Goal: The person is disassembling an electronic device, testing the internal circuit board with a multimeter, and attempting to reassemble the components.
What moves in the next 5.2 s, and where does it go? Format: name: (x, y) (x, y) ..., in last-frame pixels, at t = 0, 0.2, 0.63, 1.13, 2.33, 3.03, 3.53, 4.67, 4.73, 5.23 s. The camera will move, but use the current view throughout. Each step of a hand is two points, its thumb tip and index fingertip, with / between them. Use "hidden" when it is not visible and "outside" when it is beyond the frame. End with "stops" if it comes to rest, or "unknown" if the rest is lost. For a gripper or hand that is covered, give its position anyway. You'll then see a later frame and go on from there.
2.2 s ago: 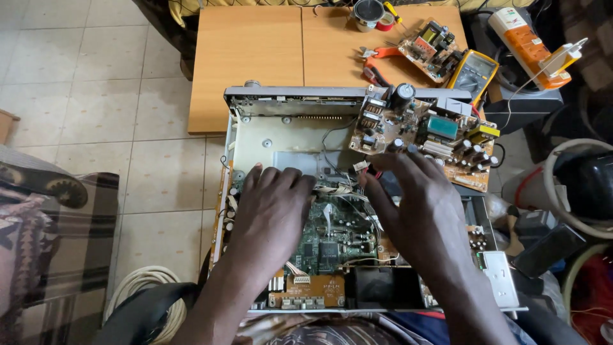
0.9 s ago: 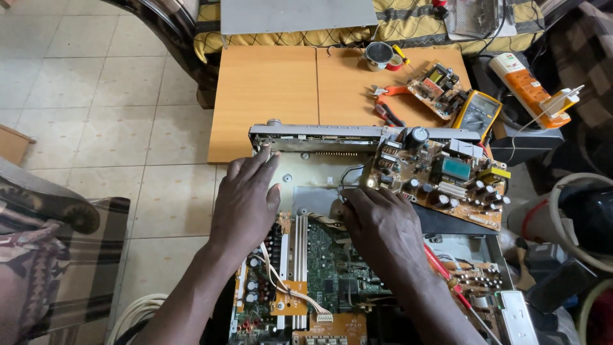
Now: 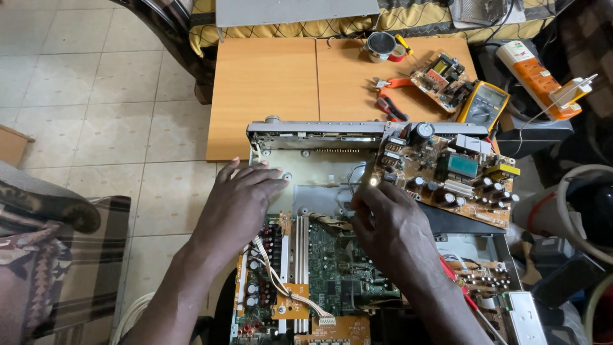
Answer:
twisted cream wire bundle with connector: (330, 221) (330, 221) (330, 221) (330, 221) (330, 221) (330, 221) (330, 221) (330, 221) (330, 221) (344, 224)
left hand: (276, 197)/(288, 184) (272, 195)/(281, 181) (267, 194)/(269, 192) (247, 203)/(244, 192) (279, 235)/(279, 234) (286, 238)/(282, 237) (289, 238)/(283, 236) (291, 233)/(293, 224) (294, 228)/(294, 219) (317, 226)/(332, 216)
right hand: (359, 216)/(358, 210) (358, 210)/(355, 209) (358, 214)/(351, 206) (359, 213)/(350, 206) (355, 209)/(349, 211) (351, 212)/(347, 212) (351, 214)/(347, 209) (341, 211)/(345, 210) (340, 211)/(344, 211) (365, 198)/(365, 190)

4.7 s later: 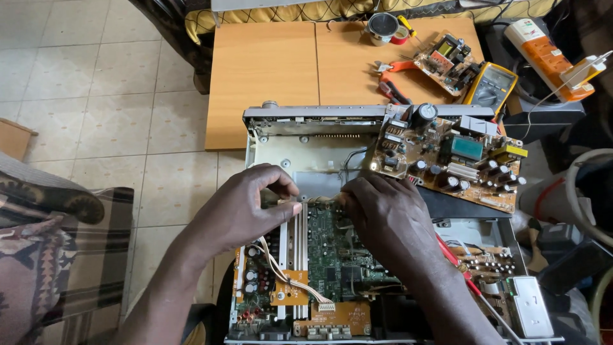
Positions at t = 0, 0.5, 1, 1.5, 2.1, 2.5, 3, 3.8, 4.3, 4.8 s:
twisted cream wire bundle with connector: (329, 201) (343, 210) (339, 176) (314, 158) (303, 166) (335, 162) (346, 196) (341, 202) (336, 192) (343, 191)
left hand: (292, 214)/(292, 206) (316, 213)/(332, 203) (325, 201)/(322, 200) (323, 183)/(319, 189) (317, 177)/(321, 171) (323, 183)/(325, 165) (323, 209)/(330, 199) (308, 210)/(307, 200) (329, 195)/(331, 193) (329, 194)/(335, 193)
right hand: (339, 197)/(344, 197) (364, 183)/(364, 174) (417, 156)/(419, 155) (401, 164)/(401, 161) (394, 170)/(393, 166) (391, 172)/(391, 166) (374, 182)/(379, 163) (351, 210)/(361, 192) (344, 205)/(348, 193) (365, 183)/(365, 180)

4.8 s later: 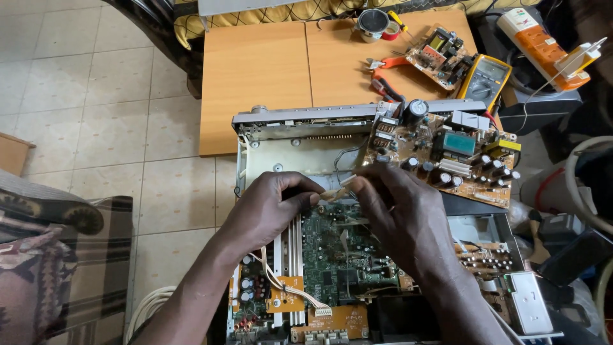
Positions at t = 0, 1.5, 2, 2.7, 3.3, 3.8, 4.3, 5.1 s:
twisted cream wire bundle with connector: (333, 194) (329, 200) (329, 205) (344, 193) (341, 202) (338, 205) (329, 204) (330, 211)
left hand: (321, 196)/(327, 196) (296, 193)/(307, 191) (329, 222)/(320, 209) (320, 213)/(323, 210) (318, 214)/(318, 207) (313, 207)/(321, 205) (308, 202)/(312, 194) (310, 215)/(304, 198)
right hand: (355, 185)/(356, 182) (349, 213)/(352, 200) (408, 157)/(413, 163) (401, 160)/(408, 165) (398, 162)/(404, 170) (391, 164)/(398, 171) (344, 211)/(349, 188) (350, 222)/(347, 215)

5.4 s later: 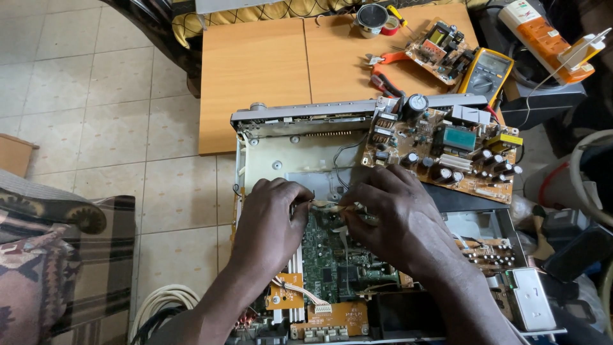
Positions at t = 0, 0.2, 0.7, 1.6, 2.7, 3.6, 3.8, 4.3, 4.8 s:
left hand: (307, 209)/(310, 197) (309, 207)/(311, 189) (308, 205)/(312, 201) (295, 195)/(304, 197) (301, 207)/(304, 206) (300, 207)/(302, 208) (301, 208)/(305, 206) (299, 207)/(316, 201) (298, 207)/(313, 204)
right hand: (348, 213)/(345, 206) (349, 204)/(343, 193) (343, 198)/(342, 190) (341, 198)/(343, 188) (274, 284)/(272, 274) (355, 252)/(333, 243) (395, 228)/(384, 219) (389, 231)/(377, 217) (388, 231)/(375, 216)

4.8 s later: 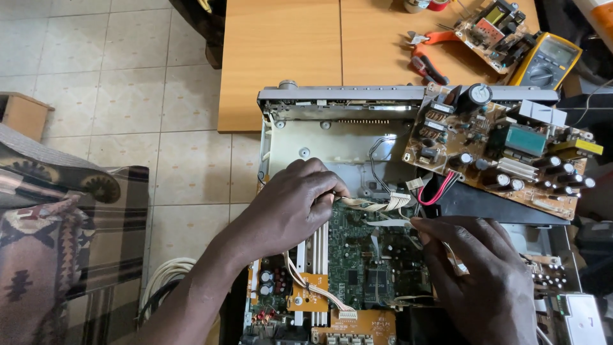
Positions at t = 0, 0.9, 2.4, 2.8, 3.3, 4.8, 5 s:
twisted cream wire bundle with connector: (373, 205) (373, 203) (373, 203) (373, 207) (368, 203) (387, 208) (376, 224)
left hand: (327, 201)/(343, 199) (336, 202)/(343, 198) (333, 203)/(342, 198) (332, 202)/(341, 201) (331, 200)/(337, 200) (375, 225)/(382, 194) (367, 240)/(375, 219)
right hand: (428, 238)/(416, 220) (429, 239)/(417, 222) (435, 239)/(433, 224) (421, 244)/(420, 230) (420, 250)/(421, 236) (491, 227)/(483, 211) (490, 228)/(481, 211)

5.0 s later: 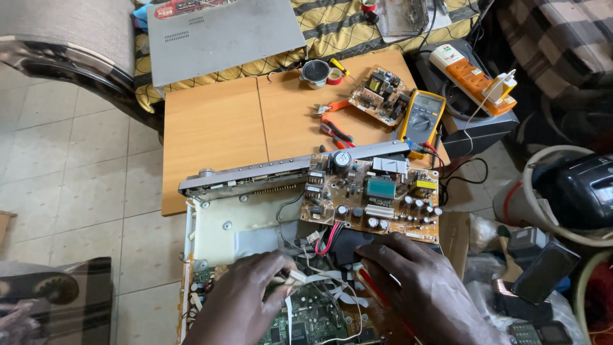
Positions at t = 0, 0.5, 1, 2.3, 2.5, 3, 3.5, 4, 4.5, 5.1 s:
brown power supply circuit board with teal transformer: (372, 194) (372, 194) (372, 194) (372, 194) (372, 194) (372, 194) (372, 194) (364, 199) (361, 206) (362, 205)
twisted cream wire bundle with connector: (285, 279) (276, 297) (278, 288) stops
thin grey wire bundle: (284, 241) (284, 241) (284, 241) (282, 244) (281, 243) (284, 247) (292, 254) stops
left hand: (288, 294)/(292, 273) (280, 278)/(271, 290) (278, 276)/(280, 274) (276, 234)/(279, 236) (277, 228)/(278, 231) (277, 235)/(282, 233) (292, 224)/(290, 202) (298, 230)/(293, 214) (294, 238)/(279, 213) (292, 241)/(280, 218)
right hand: (366, 265)/(357, 251) (365, 269)/(358, 254) (365, 269)/(357, 253) (364, 269)/(357, 255) (364, 268)/(357, 253) (393, 245)/(393, 226) (433, 216)/(441, 195) (425, 219)/(424, 203) (431, 213)/(428, 204) (427, 155)/(451, 149)

